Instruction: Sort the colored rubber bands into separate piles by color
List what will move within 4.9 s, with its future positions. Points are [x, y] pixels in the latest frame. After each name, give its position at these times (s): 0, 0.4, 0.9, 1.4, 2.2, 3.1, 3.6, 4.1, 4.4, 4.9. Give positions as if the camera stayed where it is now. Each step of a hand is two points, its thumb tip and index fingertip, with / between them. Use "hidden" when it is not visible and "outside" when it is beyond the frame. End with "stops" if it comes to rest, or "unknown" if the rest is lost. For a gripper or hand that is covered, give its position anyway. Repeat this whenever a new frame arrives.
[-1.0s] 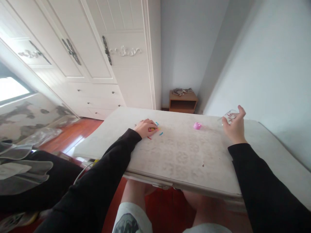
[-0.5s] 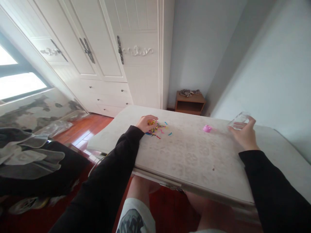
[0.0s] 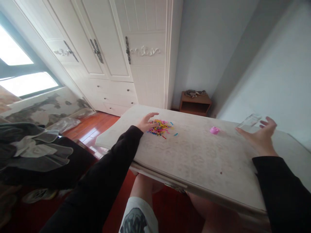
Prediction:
pile of colored rubber bands: [159, 128] [160, 127] [161, 126] [159, 126] [160, 127] [153, 127] [147, 124] [148, 123] [152, 126] [152, 126]
left hand: [159, 125]/[160, 116] [161, 126]/[162, 121] [161, 131]/[163, 121] [156, 120]/[160, 116] [158, 122]/[160, 121] [141, 110]/[145, 114] [140, 112]/[142, 114] [141, 111]/[141, 116] [147, 113]/[145, 118] [147, 115]/[146, 119]
right hand: [236, 128]/[266, 118] [221, 130]/[234, 119] [224, 131]/[230, 121] [223, 131]/[227, 123] [223, 131]/[226, 125] [154, 137]/[157, 121] [145, 126]/[145, 123] [146, 123]/[144, 116] [156, 130]/[156, 116] [172, 131]/[173, 127]

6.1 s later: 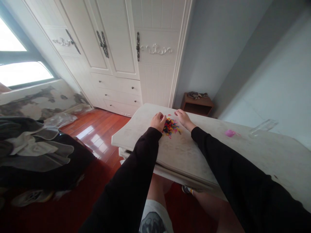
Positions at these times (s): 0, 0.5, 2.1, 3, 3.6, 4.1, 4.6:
pink lid: [230, 133] [230, 133] [230, 133] [230, 133] hidden hidden [278, 144]
left hand: [164, 116]/[163, 119] [159, 114]/[159, 118] [159, 115]/[160, 117] [167, 126]/[172, 124] [168, 126]/[170, 122] [167, 122]/[169, 119] [161, 116]/[163, 118]
right hand: [176, 111]/[175, 115] [164, 122]/[164, 117] [173, 111]/[166, 112] [207, 121]/[200, 124] [219, 125]/[217, 123] [225, 132]/[220, 128] [272, 144]/[269, 141]

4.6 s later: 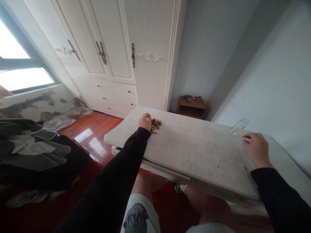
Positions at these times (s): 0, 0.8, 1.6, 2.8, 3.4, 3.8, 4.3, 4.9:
pink lid: [249, 140] hidden [248, 148] stops
left hand: [149, 117]/[151, 118] [151, 118]/[151, 118] [146, 116]/[148, 119] [155, 124]/[156, 124] [156, 124]/[156, 125] [156, 118]/[156, 119] [163, 124]/[162, 124] [158, 119]/[157, 116]
right hand: [246, 140]/[243, 138] [238, 140]/[238, 139] [158, 134]/[157, 134] [188, 123]/[189, 124] [190, 124]/[191, 124] [190, 124]/[190, 123] [167, 128]/[165, 128] [170, 127]/[168, 127]

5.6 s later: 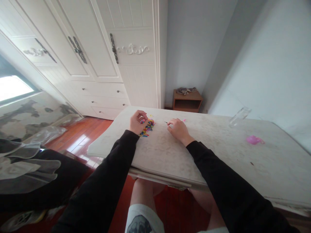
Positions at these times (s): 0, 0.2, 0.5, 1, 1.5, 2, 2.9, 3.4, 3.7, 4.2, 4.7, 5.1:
left hand: [149, 121]/[145, 116] [149, 120]/[145, 116] [147, 119]/[146, 115] [149, 119]/[146, 113] [156, 124]/[156, 119] [157, 127]/[160, 122] [157, 128]/[162, 124] [149, 119]/[146, 116] [143, 117]/[141, 114] [139, 121]/[139, 115] [144, 123]/[142, 120] [140, 117]/[139, 116]
right hand: [169, 126]/[167, 127] [169, 127]/[167, 127] [169, 127]/[167, 127] [169, 128]/[168, 129] [161, 125]/[160, 127] [160, 126]/[160, 128] [163, 127]/[162, 129] [157, 135]/[161, 132] [168, 168]/[164, 161] [160, 160]/[159, 161] [174, 121]/[174, 121] [181, 116]/[181, 118]

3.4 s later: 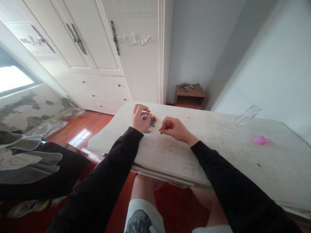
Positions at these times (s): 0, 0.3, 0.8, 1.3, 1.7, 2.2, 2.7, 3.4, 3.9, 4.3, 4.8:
blue rubber band: hidden hidden hidden hidden hidden [153, 114] [158, 119] [170, 130] [168, 142] stops
left hand: [151, 115]/[149, 111] [146, 113]/[144, 109] [141, 116]/[141, 110] [146, 118]/[144, 116] [142, 113]/[141, 112] [153, 116]/[151, 113] [157, 121]/[157, 118] [148, 117]/[149, 115] [146, 118]/[148, 115] [146, 117]/[148, 117] [149, 120]/[150, 116]
right hand: [160, 132]/[164, 129] [172, 167]/[167, 160] [164, 159]/[162, 159] [179, 118]/[178, 118] [186, 112]/[187, 115] [173, 119]/[172, 120] [163, 133]/[156, 124] [169, 130]/[172, 130] [169, 144]/[169, 144] [171, 145]/[169, 144] [167, 138]/[168, 139]

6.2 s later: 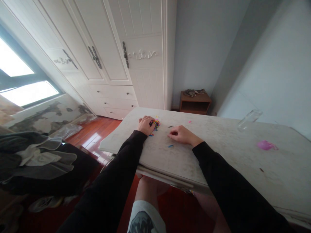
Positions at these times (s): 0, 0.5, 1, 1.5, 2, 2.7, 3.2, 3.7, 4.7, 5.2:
yellow rubber band: hidden hidden hidden hidden [159, 123] [177, 120] [199, 124] [201, 129] [199, 131] [199, 131]
right hand: [169, 136]/[172, 139] [168, 136]/[172, 140] [169, 136]/[173, 139] [169, 135]/[173, 139] [168, 135]/[162, 124] [176, 122]/[176, 122] [199, 125]/[198, 125] [203, 130]/[200, 128] [202, 132]/[199, 130] [200, 130]/[197, 129]

